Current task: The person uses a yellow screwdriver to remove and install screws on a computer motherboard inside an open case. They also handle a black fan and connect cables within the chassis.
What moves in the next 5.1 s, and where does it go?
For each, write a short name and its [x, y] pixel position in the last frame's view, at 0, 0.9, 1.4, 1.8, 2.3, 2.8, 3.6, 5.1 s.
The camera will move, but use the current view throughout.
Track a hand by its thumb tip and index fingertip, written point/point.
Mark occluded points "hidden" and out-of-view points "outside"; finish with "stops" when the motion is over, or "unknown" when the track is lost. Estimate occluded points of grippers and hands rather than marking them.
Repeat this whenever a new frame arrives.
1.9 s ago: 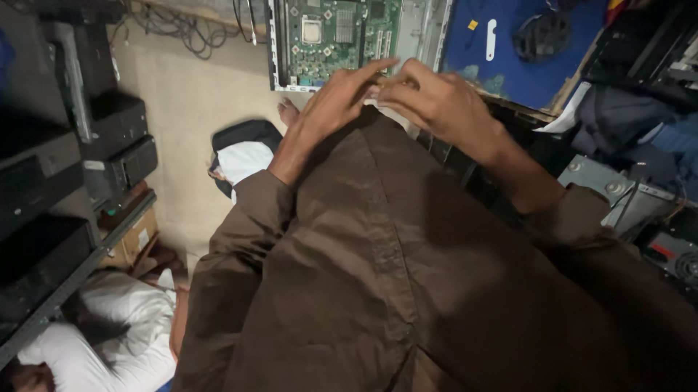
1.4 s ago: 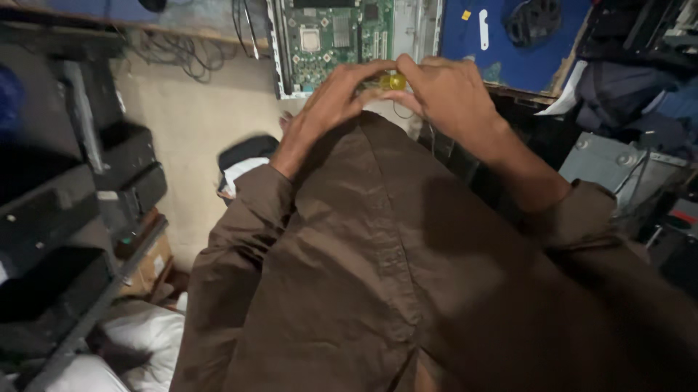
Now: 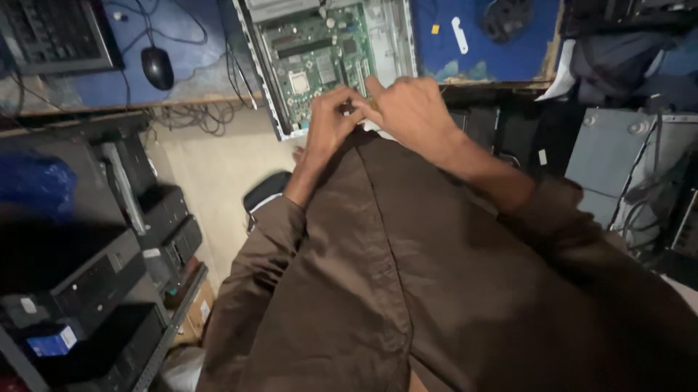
yellow screwdriver: [368, 105] [366, 103] [369, 102] [372, 100] [375, 99] [342, 66] [345, 120] [235, 181]
left hand: [366, 108]/[364, 99] [360, 110]/[366, 95] [361, 109]/[362, 101] [366, 106]/[368, 95] [370, 106]/[368, 93] [354, 59]/[356, 54] [351, 105]/[345, 106] [241, 167]/[234, 169]
right hand: [357, 106]/[380, 88] [365, 117]/[384, 92] [384, 112]/[367, 96] [389, 111]/[372, 89] [366, 106]/[384, 82] outside outside [329, 111]/[322, 112]

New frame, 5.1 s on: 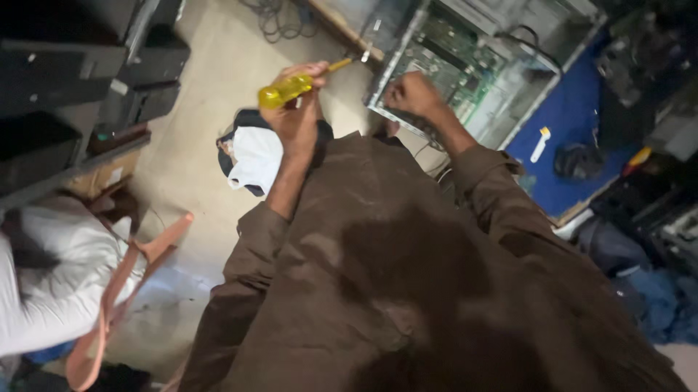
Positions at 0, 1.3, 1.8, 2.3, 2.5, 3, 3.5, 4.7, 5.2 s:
yellow screwdriver: [303, 82] [314, 88] [323, 87] [328, 84] [330, 85] [435, 100] [451, 91] [447, 93] [424, 108]
left hand: [320, 75]/[314, 70] [331, 85]/[327, 75] [338, 84]/[335, 75] [343, 82]/[342, 75] [344, 83]/[342, 75] [417, 105]/[427, 95] [415, 100]/[423, 91] [409, 106]/[417, 93] [393, 107]/[420, 98]
right hand: [393, 97]/[386, 92] [387, 97]/[382, 74] [383, 97]/[379, 80] [385, 86]/[387, 81] [386, 90]/[384, 88] [424, 111]/[429, 95] [442, 82]/[440, 92] [432, 85]/[430, 93] [442, 125]/[440, 98]

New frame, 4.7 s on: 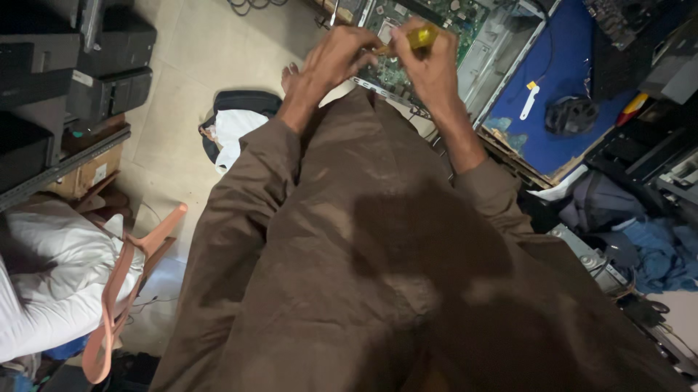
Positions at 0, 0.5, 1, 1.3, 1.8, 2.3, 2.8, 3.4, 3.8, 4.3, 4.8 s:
yellow screwdriver: [412, 40] [387, 59] [394, 58] [390, 53] [391, 54] [396, 51] [397, 48] [398, 47] [402, 54] [400, 51] [398, 49]
left hand: [374, 62]/[381, 45] [358, 65]/[385, 51] [371, 60]/[384, 50] [386, 64]/[389, 49] [388, 64]/[389, 51] [388, 61]/[399, 48] [386, 53]/[398, 46] [388, 52]/[394, 42] [376, 65]/[397, 52] [381, 55]/[387, 46] [383, 56]/[388, 40]
right hand: [392, 31]/[392, 43] [405, 75]/[396, 42] [401, 77]/[415, 34] [393, 52]/[423, 34] [415, 68]/[415, 47] [419, 63]/[418, 45] [422, 59]/[419, 37] [422, 60]/[420, 37] [388, 57]/[424, 54] [403, 57]/[416, 40] [392, 45]/[413, 21]

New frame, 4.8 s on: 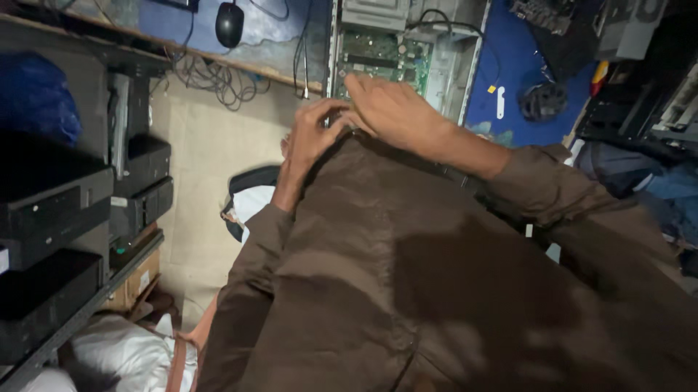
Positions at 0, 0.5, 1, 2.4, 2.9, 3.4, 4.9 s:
yellow screwdriver: [358, 108] [355, 107] [356, 108] [359, 68] [352, 61] [337, 58] [317, 61]
left hand: [349, 116]/[349, 103] [348, 111]/[348, 102] [346, 113]/[352, 101] [369, 66]/[361, 64] [371, 55]/[364, 54] [352, 55]/[350, 52] [327, 61]/[329, 57]
right hand: [350, 110]/[361, 87] [383, 109]/[369, 97] [364, 114]/[373, 100] [557, 36]/[567, 42] [554, 39]/[563, 47] [549, 26]/[571, 33] [436, 78]/[435, 67]

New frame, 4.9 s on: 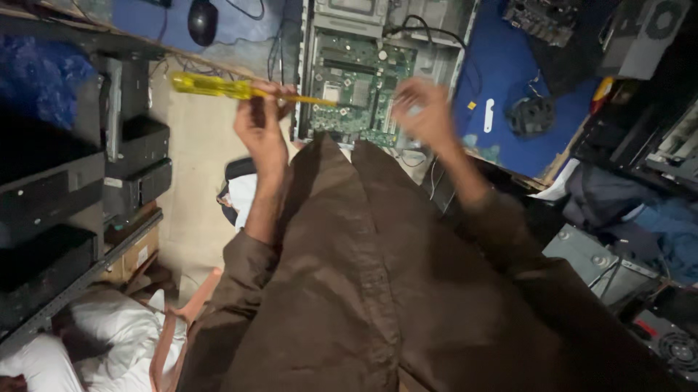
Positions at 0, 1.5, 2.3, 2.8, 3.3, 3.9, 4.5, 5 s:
yellow screwdriver: [260, 93] [219, 77] [227, 68] [232, 70] [232, 72] [232, 72] [245, 67] [271, 55]
left hand: [270, 93]/[273, 89] [229, 77]/[232, 73] [237, 67]/[239, 65] [242, 70]/[245, 66] [241, 71]/[244, 67] [241, 71]/[244, 68] [255, 71]/[260, 64] [278, 60]/[283, 54]
right hand: [395, 107]/[395, 96] [332, 97]/[333, 91] [338, 83]/[335, 79] [336, 87]/[334, 83] [334, 85]/[331, 82] [334, 87]/[331, 84] [333, 95]/[331, 89] [330, 87]/[329, 81]

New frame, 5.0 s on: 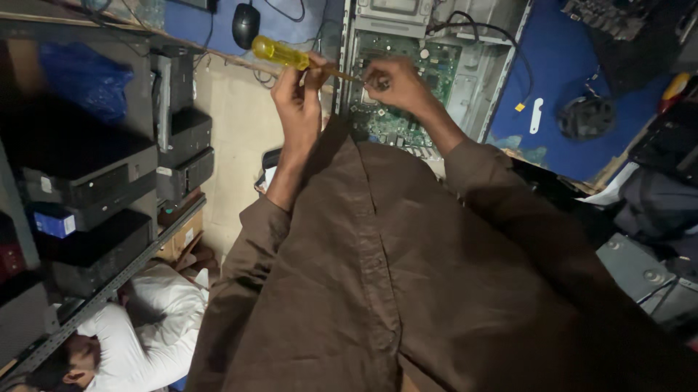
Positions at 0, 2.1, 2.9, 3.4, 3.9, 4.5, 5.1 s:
yellow screwdriver: [310, 63] hidden [399, 42] hidden hidden [355, 40] hidden

